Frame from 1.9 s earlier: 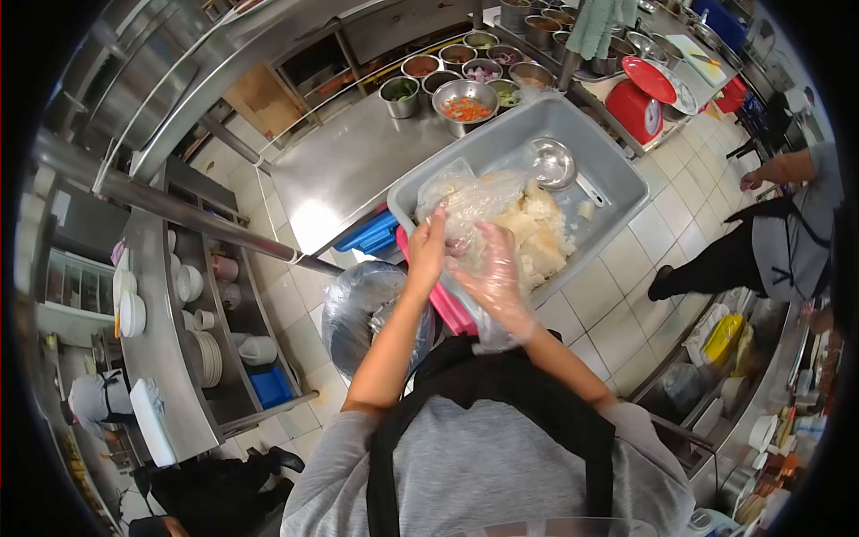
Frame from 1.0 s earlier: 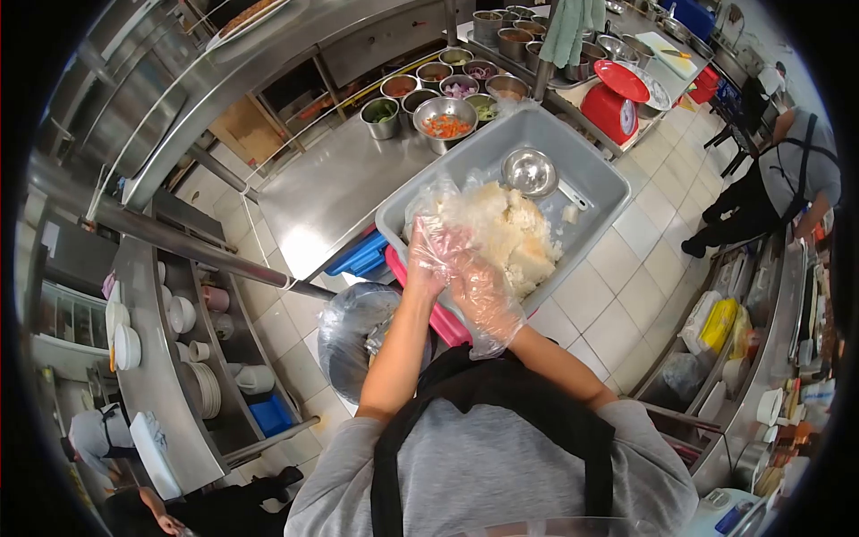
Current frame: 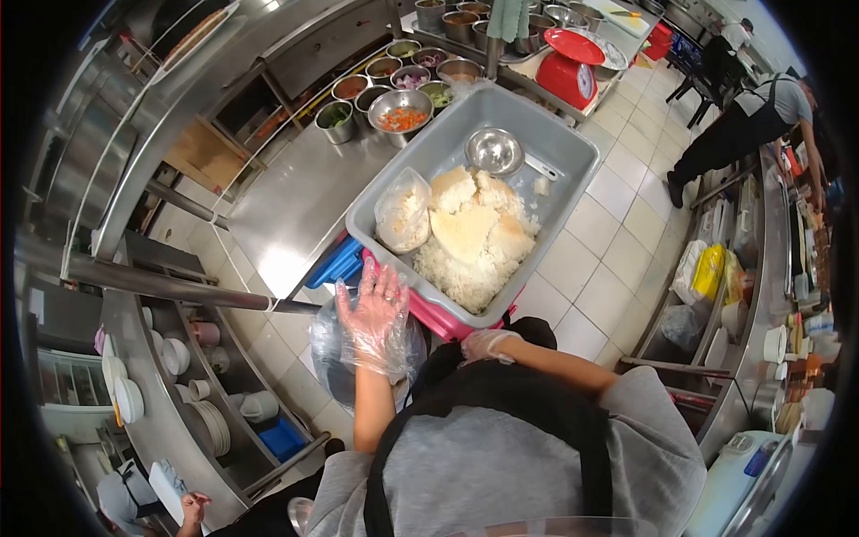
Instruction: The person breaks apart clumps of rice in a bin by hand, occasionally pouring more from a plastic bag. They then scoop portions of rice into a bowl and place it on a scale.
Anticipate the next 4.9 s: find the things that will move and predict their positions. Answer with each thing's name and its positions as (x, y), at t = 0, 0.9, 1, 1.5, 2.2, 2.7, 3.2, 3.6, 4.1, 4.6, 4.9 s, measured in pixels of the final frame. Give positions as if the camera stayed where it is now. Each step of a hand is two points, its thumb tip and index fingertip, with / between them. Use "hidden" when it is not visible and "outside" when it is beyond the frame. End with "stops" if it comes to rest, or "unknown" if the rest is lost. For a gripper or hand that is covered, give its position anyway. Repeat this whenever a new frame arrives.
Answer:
clumped cooked white rice: (472, 239) (472, 239) (472, 239) (472, 239) (472, 239) (479, 219) (481, 220) (476, 225) (479, 217) stops
left hand: (339, 285)/(373, 263) (450, 346)/(448, 341) (386, 345)/(388, 340) (453, 301)/(459, 307) (400, 214)/(399, 204) (473, 255)/(457, 211) (469, 253)/(456, 221) (462, 260)/(454, 235) (483, 251)/(475, 231) (467, 227)/(455, 228) (462, 247)/(449, 229)
right hand: (465, 367)/(471, 356) (457, 321)/(462, 313) (460, 309)/(461, 298) (442, 248)/(484, 193) (419, 348)/(423, 333) (473, 250)/(466, 208) (476, 238)/(471, 226) (477, 255)/(477, 243) (476, 244)/(466, 231) (484, 226)/(482, 219) (464, 243)/(461, 223)

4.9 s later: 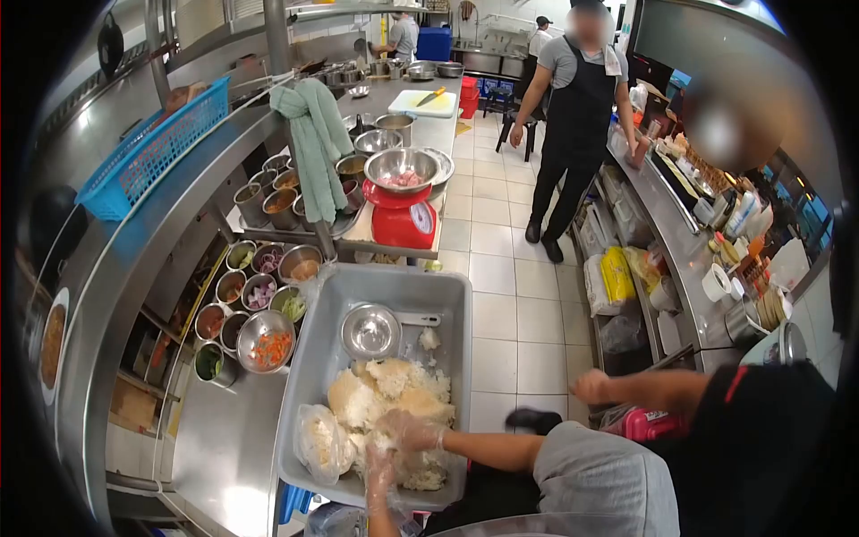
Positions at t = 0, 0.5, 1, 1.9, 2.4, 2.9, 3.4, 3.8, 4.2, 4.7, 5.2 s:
clumped cooked white rice: (389, 416) (395, 411) (407, 407) (413, 406) (416, 409) (429, 412) (411, 417) (409, 415) (406, 411) (408, 410) (400, 415)
left hand: (392, 452)/(370, 439) (378, 454)/(369, 462) (394, 439)/(377, 435) (383, 441)/(366, 428) (400, 427)/(383, 424) (420, 434)/(384, 421) (393, 441)/(384, 425) (378, 436)/(374, 427) (380, 430)/(369, 421) (391, 430)/(391, 422) (383, 435)/(375, 437)
right hand: (391, 444)/(377, 428) (382, 453)/(369, 430) (398, 464)/(392, 465) (396, 456)/(395, 411) (407, 455)/(391, 427) (406, 449)/(390, 422) (403, 437)/(390, 425) (387, 427)/(381, 417) (384, 433)/(391, 425) (383, 429)/(377, 423) (411, 451)/(397, 420)

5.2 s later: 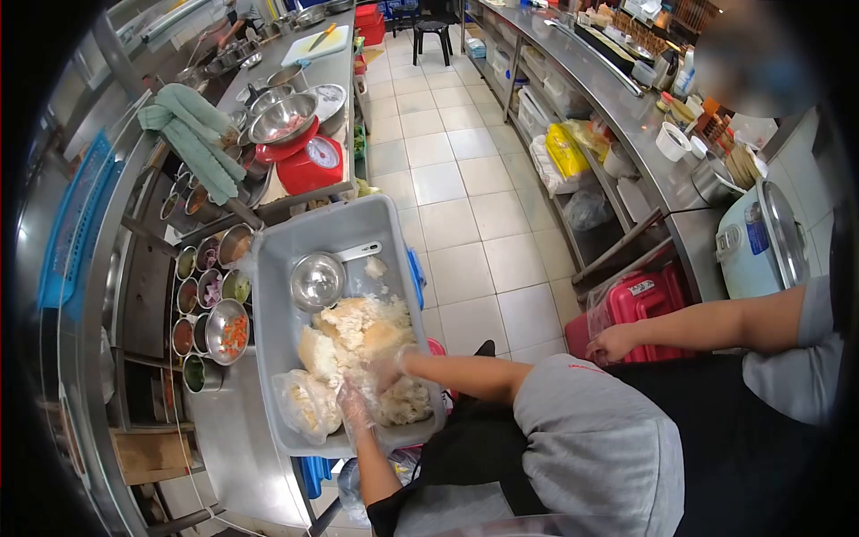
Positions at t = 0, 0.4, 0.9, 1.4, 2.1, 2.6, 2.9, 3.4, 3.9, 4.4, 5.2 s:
left hand: (355, 379)/(352, 383) (363, 394)/(349, 389) (398, 386)/(375, 383) (370, 390)/(374, 386) (364, 398)/(362, 392) (371, 381)/(340, 371) (403, 413)/(378, 402) (369, 386)/(361, 378) (354, 386)/(347, 386) (379, 399)/(344, 383) (369, 393)/(369, 381)
right hand: (380, 388)/(358, 361) (368, 203)/(351, 227) (382, 372)/(383, 353) (363, 401)/(364, 393) (374, 392)/(364, 384) (371, 368)/(378, 355) (391, 390)/(378, 376) (371, 382)/(371, 373) (359, 390)/(353, 370) (402, 402)/(375, 387) (381, 373)/(370, 380)

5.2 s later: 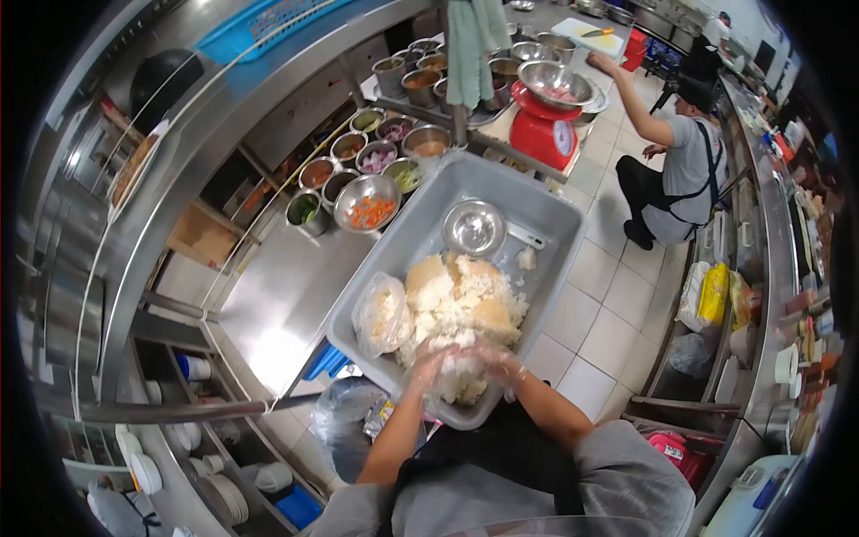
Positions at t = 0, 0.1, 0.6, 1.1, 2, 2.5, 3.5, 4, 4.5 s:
clumped cooked white rice: (459, 315) (461, 317) (467, 321) (472, 321) (464, 321) (458, 318) (448, 323) stops
left hand: (447, 353)/(453, 344) (447, 355)/(453, 347) (449, 341)/(455, 339) (443, 338)/(448, 335) (431, 338)/(424, 335) (449, 368)/(447, 356) (444, 339)/(434, 328) (444, 358)/(414, 336) (443, 354)/(433, 335)
right hand: (475, 348)/(458, 344) (458, 357)/(455, 341) (449, 355)/(461, 334) (449, 368)/(452, 332) (449, 352)/(447, 340) (449, 369)/(458, 350) (449, 330)/(459, 330) (453, 399)/(455, 379) (452, 352)/(443, 357)

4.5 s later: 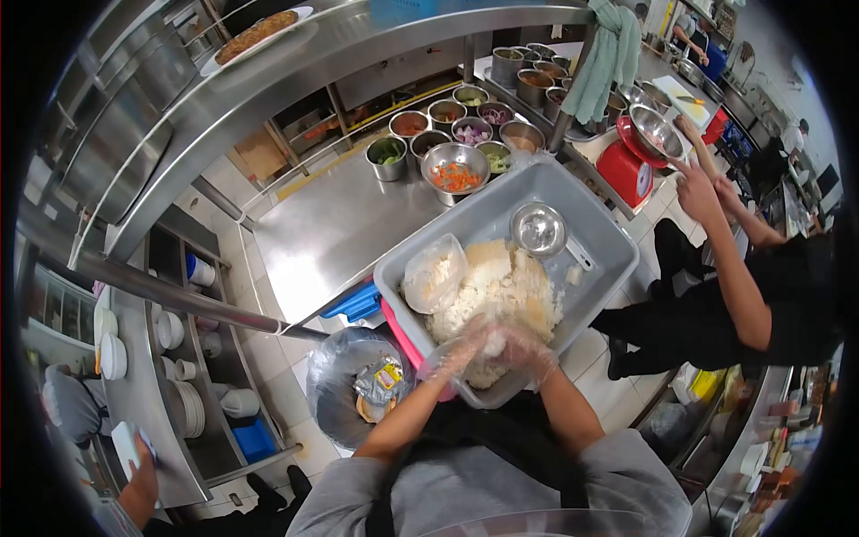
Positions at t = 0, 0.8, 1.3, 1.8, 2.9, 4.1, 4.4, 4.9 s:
clumped cooked white rice: (494, 302) (494, 305) (497, 302) (506, 302) (523, 308) (527, 311) (518, 310) (516, 307)
left hand: (488, 330)/(480, 311) (487, 341)/(479, 327) (489, 357)/(490, 348) (502, 359)/(486, 329) (504, 350)/(509, 332) (497, 314)/(491, 309) (485, 327)/(484, 313) (485, 351)/(492, 332)
right hand: (495, 331)/(482, 335) (503, 331)/(508, 309) (486, 347)/(487, 331) (552, 284)/(561, 273) (501, 339)/(490, 343) (503, 320)/(497, 323) (492, 342)/(498, 340) (514, 328)/(518, 331)

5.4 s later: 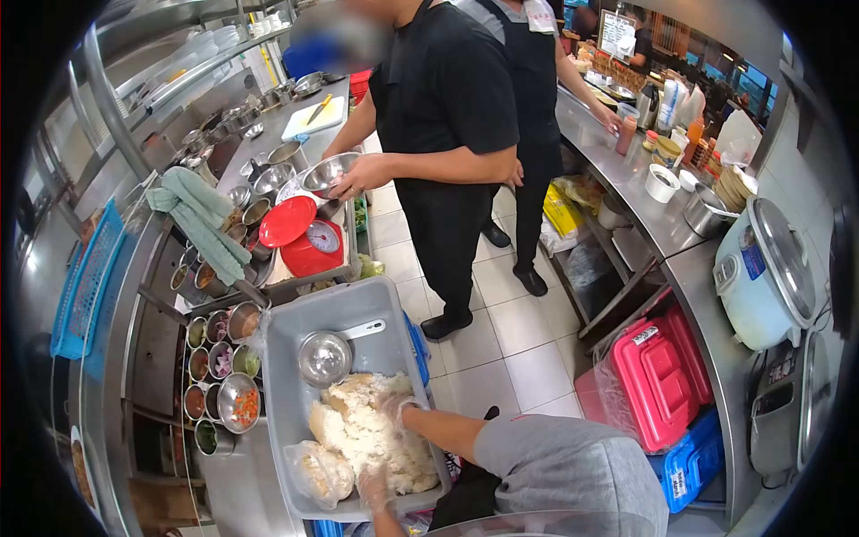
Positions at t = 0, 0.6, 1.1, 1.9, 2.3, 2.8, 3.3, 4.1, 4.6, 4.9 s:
clumped cooked white rice: (369, 432) (369, 423) (371, 428) (369, 431) (374, 430) (376, 431) (378, 430) (365, 440) (341, 479) (341, 479)
left hand: (387, 467)/(370, 464) (407, 447)/(366, 441) (401, 452)/(362, 440) (365, 463)/(356, 454) (343, 458)/(340, 452) (351, 448)/(349, 440) (342, 442)/(343, 431) (356, 449)/(344, 439) (364, 446)/(351, 444) (402, 446)/(408, 446)
right hand: (390, 413)/(388, 405) (378, 439)/(366, 433) (381, 464)/(366, 458) (375, 457)/(378, 456) (365, 475)/(348, 465) (354, 456)/(356, 445) (345, 447)/(343, 433) (367, 427)/(355, 417) (342, 423)/(331, 400) (349, 389)/(335, 389)

